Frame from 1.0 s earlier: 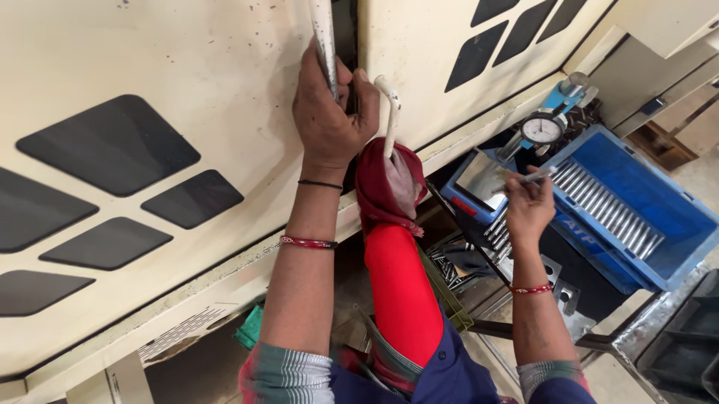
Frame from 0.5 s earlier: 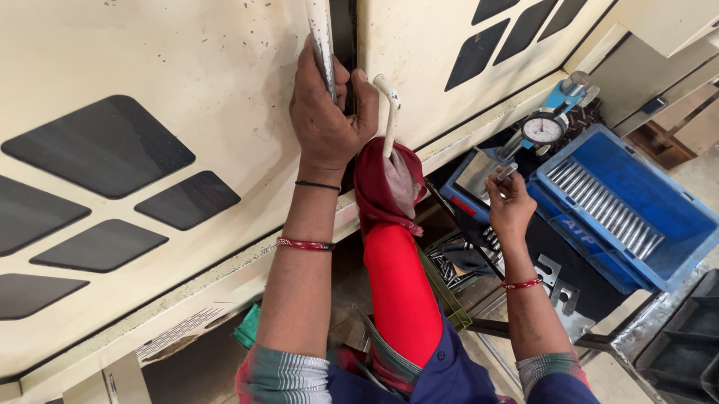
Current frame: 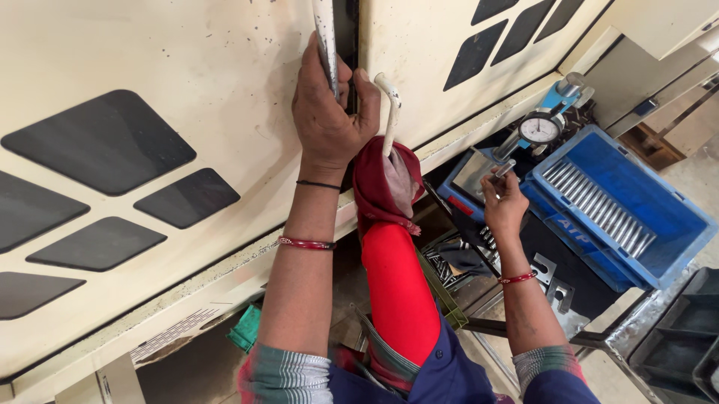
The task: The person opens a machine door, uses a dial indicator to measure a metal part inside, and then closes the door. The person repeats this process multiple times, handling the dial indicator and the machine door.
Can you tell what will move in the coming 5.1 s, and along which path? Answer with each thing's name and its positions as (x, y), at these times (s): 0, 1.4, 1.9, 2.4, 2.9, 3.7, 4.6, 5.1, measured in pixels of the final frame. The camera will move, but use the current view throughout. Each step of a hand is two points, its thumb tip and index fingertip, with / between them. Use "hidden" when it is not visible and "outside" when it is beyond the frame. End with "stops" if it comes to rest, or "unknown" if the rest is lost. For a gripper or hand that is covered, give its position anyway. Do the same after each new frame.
shiny metal rod: (501, 171) (504, 160) (504, 160) (505, 161) (503, 160) (514, 163) (494, 169) (499, 166)
right hand: (485, 181)/(493, 172) (491, 168)/(499, 160) (494, 167)/(502, 159) (492, 171)/(498, 164) (489, 167)/(498, 159) (498, 170)/(517, 164) (479, 183)/(488, 176) (484, 178)/(492, 172)

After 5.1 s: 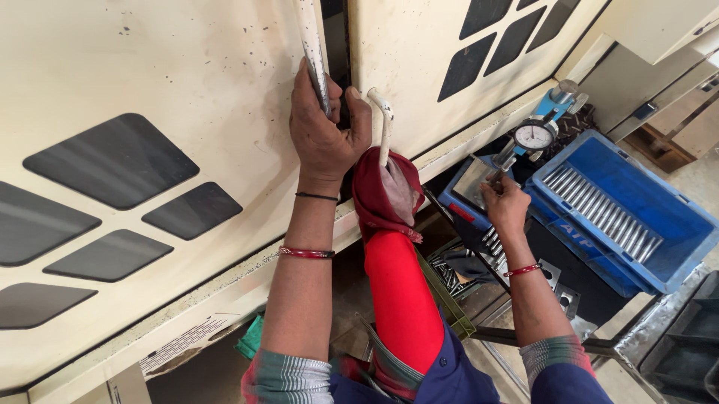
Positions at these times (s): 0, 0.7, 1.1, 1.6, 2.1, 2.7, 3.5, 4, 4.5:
shiny metal rod: (499, 173) (502, 168) (501, 166) (499, 166) (506, 183) (451, 321) hidden hidden hidden
left hand: (350, 90)/(306, 58) (346, 92)/(302, 62) (345, 90)/(298, 59) (344, 91)/(298, 62) (343, 92)/(294, 68) (342, 92)/(293, 71) (336, 92)/(286, 68) (338, 91)/(289, 63) (340, 91)/(292, 62)
right hand: (485, 185)/(492, 178) (488, 179)/(497, 172) (487, 178)/(496, 170) (486, 177)/(495, 170) (483, 197)/(491, 192) (444, 309)/(446, 314) (462, 287)/(463, 282) (498, 246)/(520, 245) (519, 240)/(519, 246)

